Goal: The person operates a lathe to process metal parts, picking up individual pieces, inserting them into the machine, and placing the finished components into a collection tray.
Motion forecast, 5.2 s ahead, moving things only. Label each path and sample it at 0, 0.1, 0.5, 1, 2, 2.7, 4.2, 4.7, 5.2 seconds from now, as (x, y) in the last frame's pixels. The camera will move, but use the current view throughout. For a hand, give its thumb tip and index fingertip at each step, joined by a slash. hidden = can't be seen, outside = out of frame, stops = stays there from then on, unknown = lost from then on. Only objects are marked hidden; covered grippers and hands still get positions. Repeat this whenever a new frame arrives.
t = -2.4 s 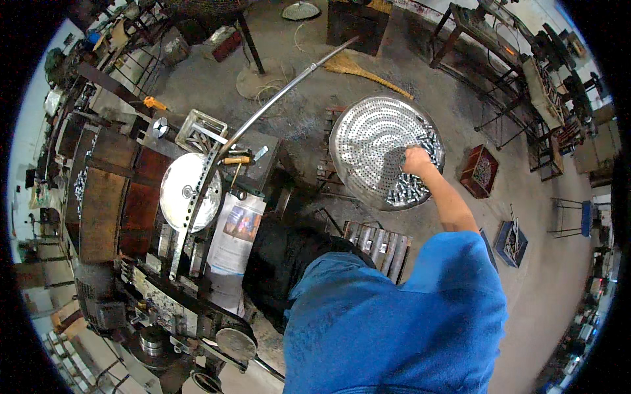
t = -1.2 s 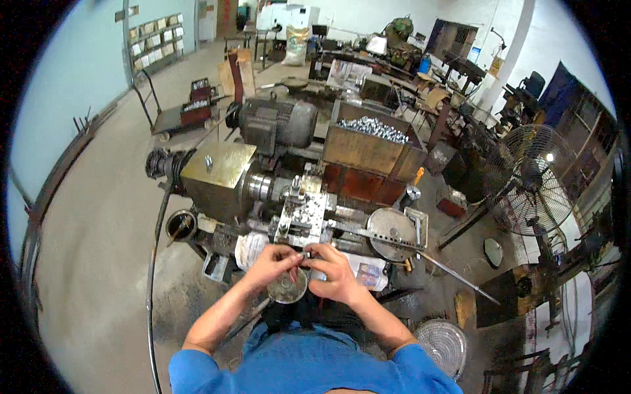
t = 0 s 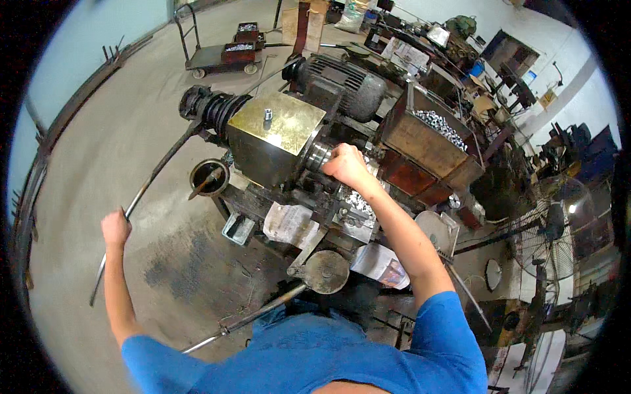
long curved clamping lever: (136, 200) (134, 194) (132, 203) (132, 203) (132, 203) (132, 203) (163, 176) (161, 188) (159, 201)
steel feed lever with disc: (467, 292) (467, 292) (467, 292) (469, 297) (426, 321) (475, 295) stops
lathe tool carriage: (357, 209) (357, 209) (357, 209) (336, 195) (324, 193) (345, 198) (359, 203) stops
small black switch handle: hidden hidden (218, 228) (224, 219) (226, 221) (231, 221) hidden hidden hidden
small metal part: hidden hidden hidden hidden hidden hidden hidden (406, 381) (427, 351)
left hand: (125, 221)/(124, 218) (120, 211)/(119, 207) (216, 226)/(209, 218) (210, 230)/(205, 221) (209, 239)/(206, 234) (229, 231)/(221, 227) (175, 201)/(172, 201) (172, 200)/(169, 203) (178, 211)/(175, 212)
right hand: (332, 166)/(336, 164) (332, 166)/(335, 164) (403, 214)/(405, 202) (462, 299)/(471, 290) (425, 335)/(435, 333) (447, 281)/(456, 271) (436, 231)/(448, 211) (408, 378)/(410, 382) (423, 348)/(425, 346)

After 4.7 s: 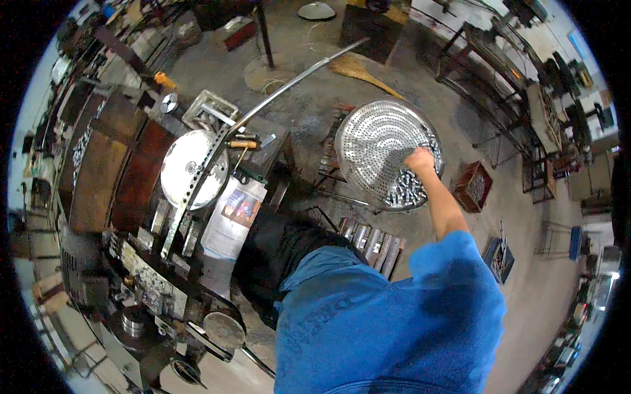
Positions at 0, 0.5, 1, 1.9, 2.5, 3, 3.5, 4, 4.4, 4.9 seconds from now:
steel feed lever with disc: (291, 85) (291, 85) (291, 85) (291, 85) (291, 85) (321, 119) (326, 164) (299, 80) (292, 86) (292, 86)
lathe tool carriage: (153, 281) (153, 281) (153, 281) (153, 281) (170, 249) (172, 261) (161, 273) (163, 269) (155, 281) (155, 281)
small metal part: (410, 158) (373, 136) (137, 284) (137, 281) (143, 292) (143, 292) (143, 292) (143, 292) (143, 292) (140, 285)
left hand: outside outside outside outside (224, 353)/(219, 352) (265, 371)/(262, 371) (246, 363)/(243, 363) (222, 352)/(216, 354) (228, 339)/(226, 345) outside
right hand: (406, 161)/(413, 156) (365, 149)/(363, 144) (150, 308)/(142, 302) (139, 314)/(133, 307) (260, 110)/(247, 96) (344, 123)/(342, 113) (347, 181)/(351, 164) (307, 86)/(301, 65) (281, 131)/(272, 115) (145, 302)/(134, 297)

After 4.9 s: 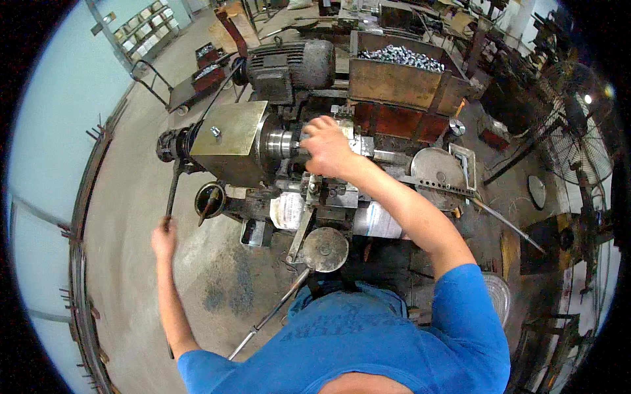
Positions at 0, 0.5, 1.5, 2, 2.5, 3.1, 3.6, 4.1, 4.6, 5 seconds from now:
long curved clamping lever: (166, 236) (182, 252) (174, 245) (170, 242) (182, 245) (187, 256) (150, 247) (159, 255) stops
steel feed lever with disc: (507, 223) (507, 223) (507, 223) (507, 223) (507, 223) (507, 223) (507, 223) (507, 221) (486, 246) (462, 268)
lathe tool carriage: (337, 172) (337, 172) (337, 172) (337, 172) (337, 172) (337, 172) (337, 172) (338, 168) (323, 170) (321, 167)
small metal part: hidden hidden (474, 332) (450, 284) (387, 186) (289, 142) (292, 144) stops
left hand: (174, 227)/(171, 225) (191, 267)/(182, 267) (193, 241)/(194, 244) (189, 241)/(187, 244) (193, 249)/(185, 246) (195, 276)/(187, 276) (149, 259)/(146, 253) (237, 240)/(237, 234) (218, 271)/(214, 267) (223, 268)/(220, 265)
right hand: (314, 162)/(310, 147) (303, 159)/(306, 151) (468, 329)/(474, 331) (485, 331)/(489, 334) (396, 215)/(389, 196) (288, 161)/(292, 150) (295, 159)/(293, 150) (462, 196)/(464, 184) (487, 258)/(496, 251) (457, 289)/(468, 284)

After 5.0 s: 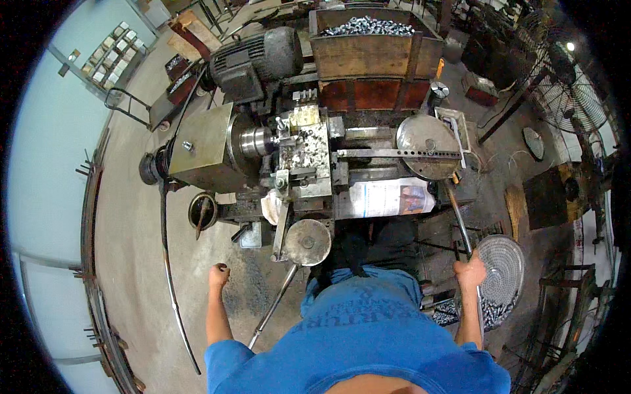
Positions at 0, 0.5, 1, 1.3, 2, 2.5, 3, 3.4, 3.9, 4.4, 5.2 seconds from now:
long curved clamping lever: (167, 268) (167, 268) (167, 268) (167, 268) (178, 264) (173, 266) (173, 266) (173, 266) (173, 266) (176, 259) (178, 255)
steel feed lever with disc: (465, 239) (495, 207) (507, 183) stops
small metal part: (272, 141) (272, 141) (272, 141) (272, 141) (259, 145) (303, 213) (312, 212) (336, 154) hidden hidden hidden
small metal part: hidden hidden hidden hidden hidden hidden hidden hidden hidden (485, 288) (415, 237)
left hand: (228, 269)/(225, 267) (235, 239)/(228, 233) (247, 239)/(240, 236) (224, 239)/(219, 236) (194, 267)/(182, 266) (296, 213)/(292, 191) (301, 210)/(313, 194) (284, 207)/(294, 197) (210, 224)/(208, 214) (193, 227)/(191, 227) (174, 251)/(177, 250)
right hand: (461, 263)/(473, 256) (497, 216)/(506, 206) (496, 187)/(505, 172) (390, 148)/(386, 125) (268, 165)/(270, 156) (315, 244)/(306, 226) (330, 246)/(314, 226) (348, 182)/(338, 165) (385, 167)/(384, 140) (480, 289)/(486, 288) (505, 294)/(509, 297)

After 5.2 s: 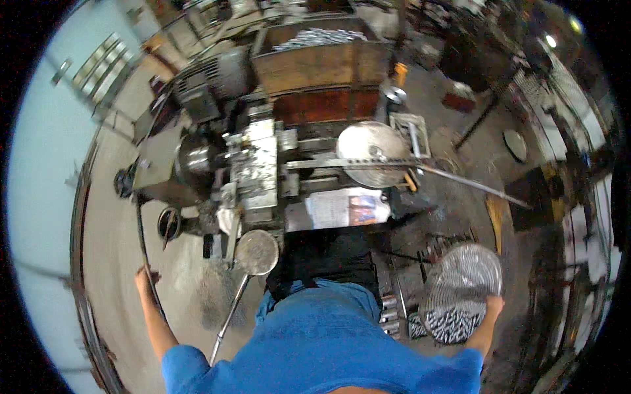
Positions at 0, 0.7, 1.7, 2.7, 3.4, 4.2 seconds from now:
long curved clamping lever: (146, 268) (140, 275) (122, 267) (135, 284) stops
steel feed lever with disc: (473, 183) (473, 183) (473, 183) (450, 224) (443, 229) (472, 188)
lathe tool carriage: (256, 167) (256, 167) (256, 167) (272, 166) (259, 171) (254, 171)
small metal part: (371, 248) (211, 157) stops
left hand: (144, 265)/(148, 265) (160, 284)/(149, 278) (141, 270)/(137, 267) (199, 296)/(197, 293) (204, 259)/(197, 251) (202, 257)/(197, 253)
right hand: (487, 297)/(491, 299) (233, 179)/(228, 162) (224, 167)/(220, 155) (453, 240)/(462, 232) (447, 244)/(458, 236) (326, 155)/(323, 133)

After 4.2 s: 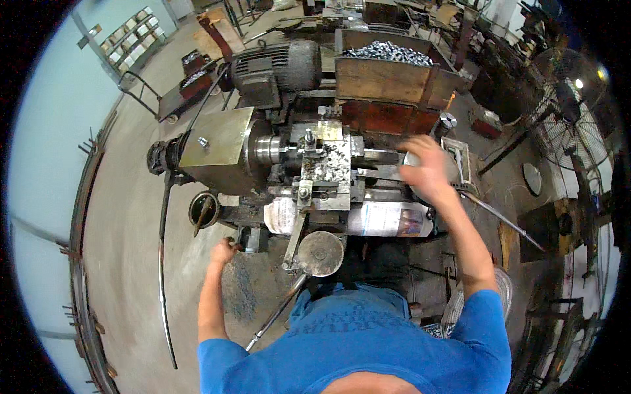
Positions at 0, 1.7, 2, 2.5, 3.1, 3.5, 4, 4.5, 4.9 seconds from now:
long curved clamping lever: (162, 264) hidden (167, 244) (175, 245) (181, 250) (185, 262) (190, 263) (156, 243) (159, 264)
small black switch handle: (240, 240) hidden hidden hidden hidden hidden hidden hidden (232, 228)
small metal part: hidden (484, 322) (477, 306) (460, 270) (414, 195) (287, 146) (285, 143) (290, 147) (290, 147)
left hand: (237, 245)/(230, 240) (192, 233)/(188, 233) (178, 245)/(172, 243) (186, 248)/(182, 251) (192, 251)/(188, 251) (196, 278)/(189, 279) (192, 278)/(187, 279) (162, 249)/(158, 243) (235, 243)/(236, 238)
right hand: (405, 170)/(406, 150) (479, 321)/(482, 325) (492, 328)/(495, 332) (495, 315)/(494, 315) (429, 215)/(420, 207) (299, 161)/(301, 152) (287, 151)/(291, 145) (312, 156)/(307, 144) (461, 200)/(459, 187)

